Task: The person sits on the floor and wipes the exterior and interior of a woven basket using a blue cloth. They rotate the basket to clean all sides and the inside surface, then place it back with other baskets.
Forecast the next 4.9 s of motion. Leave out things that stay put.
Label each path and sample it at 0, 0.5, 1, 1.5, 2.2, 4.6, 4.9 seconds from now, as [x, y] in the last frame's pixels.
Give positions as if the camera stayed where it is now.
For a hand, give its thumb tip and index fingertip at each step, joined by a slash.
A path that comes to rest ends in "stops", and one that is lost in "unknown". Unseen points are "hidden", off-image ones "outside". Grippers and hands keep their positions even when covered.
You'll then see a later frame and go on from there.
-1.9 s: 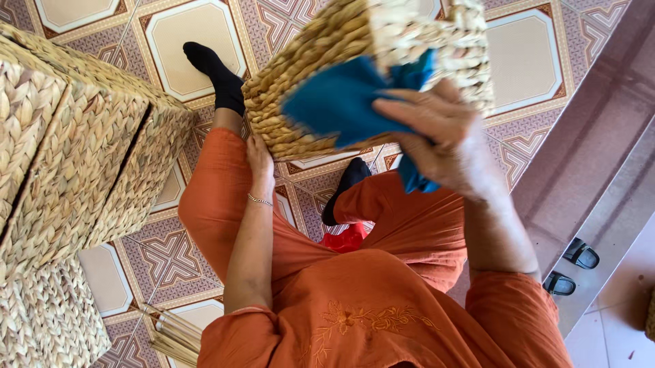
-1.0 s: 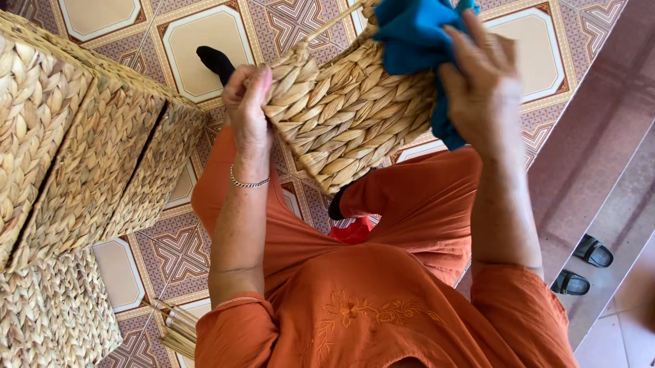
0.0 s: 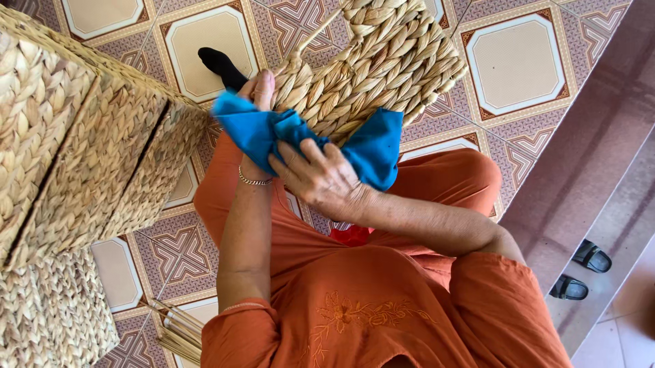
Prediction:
blue cloth: [302, 138] [468, 55] [402, 148] [329, 176] [297, 203] [402, 103] [414, 126]
woven rectangular basket: [363, 72] [380, 102] [331, 109] [316, 119] [308, 136] [316, 132] [307, 130]
left hand: [268, 79]/[275, 104] [291, 88]/[293, 106] [258, 74]/[246, 49] [212, 101]/[219, 84] [268, 186]/[220, 151] [265, 189]/[226, 154] [263, 173]/[221, 150]
right hand: [301, 167]/[279, 149] [465, 11]/[466, 1] [406, 172]/[414, 158] [346, 179]/[344, 163] [323, 225]/[308, 210] [406, 77]/[412, 78] [416, 105]/[430, 109]

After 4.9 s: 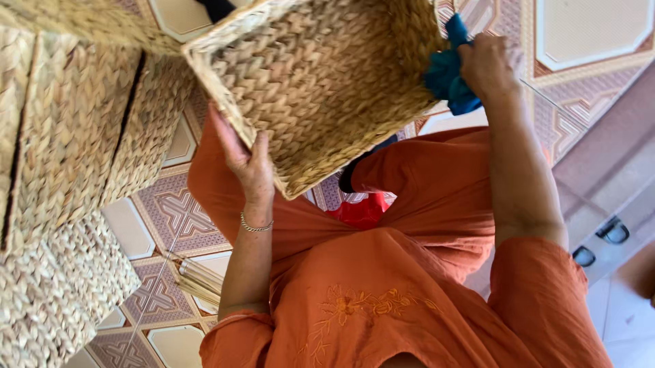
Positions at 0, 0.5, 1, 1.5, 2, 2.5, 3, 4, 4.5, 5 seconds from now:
blue cloth: [450, 74] [225, 75] [287, 102] [347, 127] [429, 33] [387, 45] [347, 95] [389, 31] [333, 88] [432, 49]
woven rectangular basket: [317, 82] [351, 69] [341, 59] [347, 74] [398, 63] [403, 61] [404, 65] [399, 59] [401, 58] [407, 52]
left hand: [263, 134]/[210, 109] [225, 118]/[239, 89] [230, 108]/[222, 76] [283, 126]/[240, 82] [316, 104]/[293, 78] [318, 103]/[295, 77] [318, 102]/[296, 75] [317, 98]/[295, 75] [318, 99]/[296, 78] [332, 133]/[331, 116]
right hand: [458, 46]/[474, 52] [236, 94]/[232, 46] [282, 91]/[281, 65] [341, 127]/[331, 113] [411, 52]/[426, 15] [423, 70]/[395, 43] [355, 122]/[339, 116] [426, 49]/[398, 24] [338, 112]/[327, 100] [438, 46]/[443, 17]

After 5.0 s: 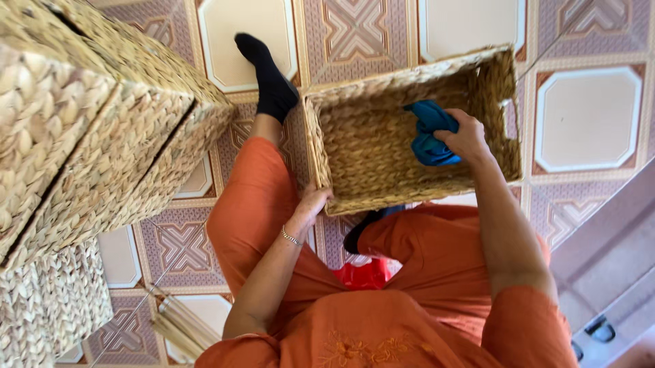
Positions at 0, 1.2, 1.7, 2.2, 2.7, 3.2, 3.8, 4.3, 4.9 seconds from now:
blue cloth: [432, 133] [544, 138] [541, 140] [578, 161] [541, 129] [479, 107] [515, 101] [323, 175] [304, 167]
woven rectangular basket: [409, 133] outside outside hidden hidden hidden hidden hidden hidden
woven rectangular basket: [43, 138] [43, 138] [103, 135] [302, 125] [389, 131] [405, 131] [393, 134] [416, 136] [423, 129]
left hand: [331, 193]/[332, 176] [13, 192]/outside unknown
right hand: [438, 131]/[444, 108] [579, 139]/[563, 132] [568, 144]/[556, 127] [606, 179]/[603, 125] [529, 148]/[558, 121] [465, 130]/[485, 104] [494, 113]/[522, 92] [356, 193]/[341, 184] [332, 196]/[314, 181]

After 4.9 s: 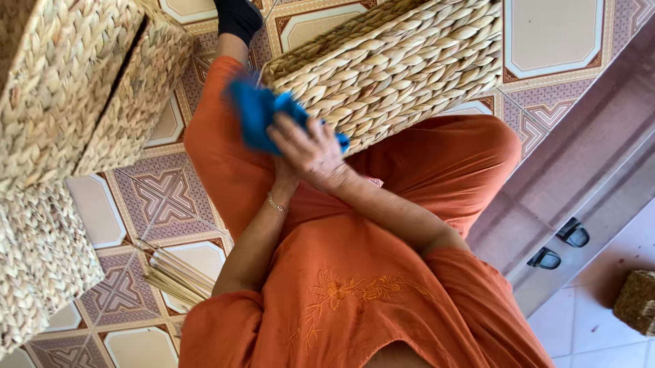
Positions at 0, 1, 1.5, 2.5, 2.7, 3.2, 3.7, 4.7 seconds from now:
blue cloth: [271, 118] [422, 49] [286, 122] [382, 54] [467, 42] [341, 64] [277, 99] [378, 60]
woven rectangular basket: [389, 74] [370, 84] [369, 73] [355, 73] [346, 73] [361, 68] [372, 65] [357, 81]
left hand: [301, 141]/[273, 122] [282, 130]/[258, 111] [269, 119]/[257, 103] [256, 90]/[244, 77] [252, 94]/[240, 78] [262, 107]/[250, 91] [275, 117]/[259, 102] [263, 119]/[259, 104]
right hand: [304, 147]/[283, 130] [386, 89]/[425, 36] [309, 150]/[289, 136] [411, 81]/[392, 60] [459, 55]/[467, 28] [363, 93]/[347, 74] [303, 135]/[278, 120] [401, 89]/[380, 73]

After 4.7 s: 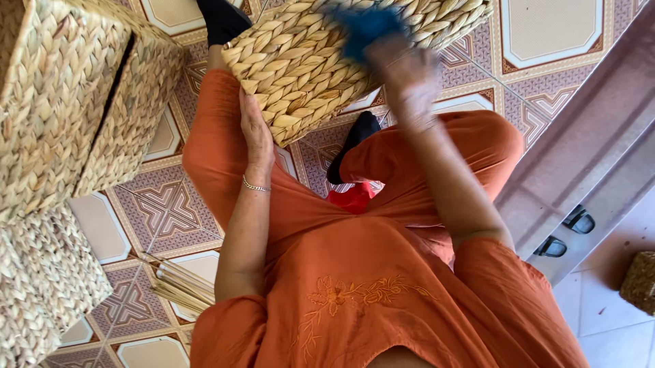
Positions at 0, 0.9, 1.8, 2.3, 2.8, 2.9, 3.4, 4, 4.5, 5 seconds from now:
blue cloth: [368, 31] [562, 12] [478, 27] outside [390, 44] outside [346, 81] [331, 101] outside [491, 11]
woven rectangular basket: [348, 56] [369, 23] [362, 73] [381, 66] [396, 70] [390, 67] [414, 51] [415, 50] [389, 71] [395, 72]
left hand: [250, 99]/[247, 83] [241, 92]/[251, 90] [263, 42]/[248, 21] [269, 44]/[275, 43] [292, 47]/[287, 75] [297, 53]/[300, 73] [283, 45]/[292, 70] [292, 48]/[298, 67] [293, 40]/[296, 73] [302, 46]/[302, 75]
right hand: [394, 63]/[370, 46] [541, 37]/outside [467, 77]/[486, 42] [418, 60]/[443, 20] [419, 76]/[407, 65] [500, 13]/outside [365, 123]/[357, 109] [335, 155]/[315, 133] [450, 29]/[454, 6] [490, 46]/[499, 26]

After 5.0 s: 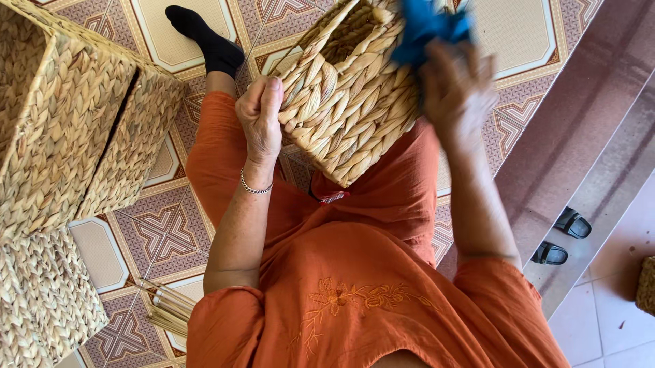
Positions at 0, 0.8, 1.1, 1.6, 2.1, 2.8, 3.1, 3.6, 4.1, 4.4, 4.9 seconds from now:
blue cloth: [430, 33] [450, 33] [362, 116] [437, 49] [381, 85] [336, 53] [440, 26] [344, 83] [410, 59] [410, 40] [286, 156]
woven rectangular basket: [358, 92] [364, 87] [367, 84] [363, 93] [371, 80] [316, 57] [313, 63] [265, 108] [302, 90] [348, 87] [346, 82]
left hand: [274, 80]/[279, 104] [280, 82]/[277, 107] [298, 89]/[293, 63] [325, 92]/[298, 85] [317, 65]/[296, 78] [232, 13]/[229, 41] [225, 24]/[227, 47] [236, 22]/[234, 55] [203, 28]/[202, 73] [230, 95]/[238, 102] [242, 127]/[249, 128]
right hand: [436, 61]/[439, 44] [444, 41]/[450, 21] [363, 158]/[353, 144] [423, 90]/[427, 70] [393, 111]/[388, 98] [369, 78]/[353, 63] outside [361, 120]/[360, 102] [420, 69]/[425, 52] [408, 68]/[415, 48] [293, 180]/[271, 174]

